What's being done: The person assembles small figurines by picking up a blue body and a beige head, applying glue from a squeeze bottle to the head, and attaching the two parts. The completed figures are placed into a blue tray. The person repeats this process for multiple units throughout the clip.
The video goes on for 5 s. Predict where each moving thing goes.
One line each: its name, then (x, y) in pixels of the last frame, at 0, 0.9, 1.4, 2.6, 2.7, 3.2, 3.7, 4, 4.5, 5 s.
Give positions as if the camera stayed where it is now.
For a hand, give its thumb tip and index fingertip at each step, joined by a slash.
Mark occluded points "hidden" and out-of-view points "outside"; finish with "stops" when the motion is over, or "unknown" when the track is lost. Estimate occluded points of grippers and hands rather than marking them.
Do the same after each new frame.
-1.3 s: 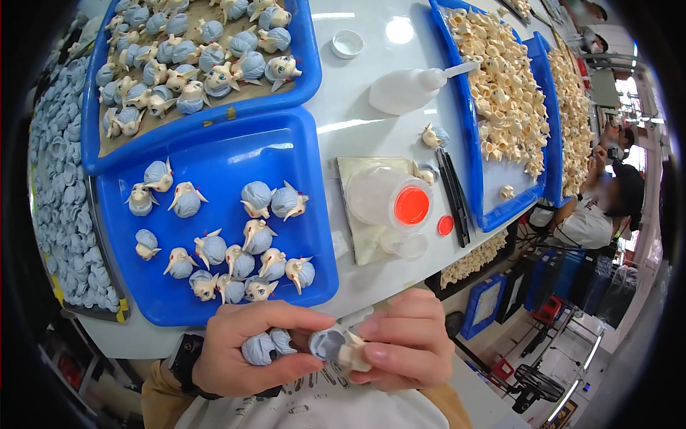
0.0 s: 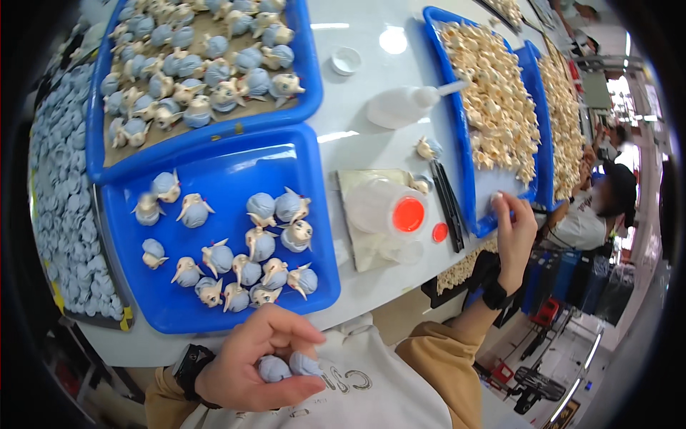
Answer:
beige figurine head: (497, 199) (337, 344) (441, 263) (421, 258) (421, 259) (383, 352) (352, 339) (353, 337) (334, 330) hidden
light blue figurine piece: (304, 366) (314, 354) (307, 346) (315, 343) (313, 347) (334, 341) (339, 342) (340, 343) (321, 336) (311, 254)
light blue figurine piece: (273, 369) (282, 363) (267, 355) (271, 350) (270, 355) (285, 354) (286, 356) (287, 354) (190, 358) (216, 363)
left hand: (315, 385)/(313, 338) (323, 374)/(333, 350) (304, 369)/(327, 327) (308, 368)/(304, 321) (309, 372)/(299, 325) (328, 367)/(312, 330) (329, 364)/(327, 329) (332, 365)/(320, 315) (214, 389)/(217, 338) (191, 362)/(235, 377)
right hand: (504, 199)/(506, 195) (327, 370)/(339, 359) (437, 276)/(451, 253) (413, 272)/(435, 253) (408, 273)/(435, 255) (362, 379)/(386, 346) (345, 357)/(359, 327) (342, 363)/(354, 322) (318, 341)/(337, 318) (481, 271)/(485, 242)

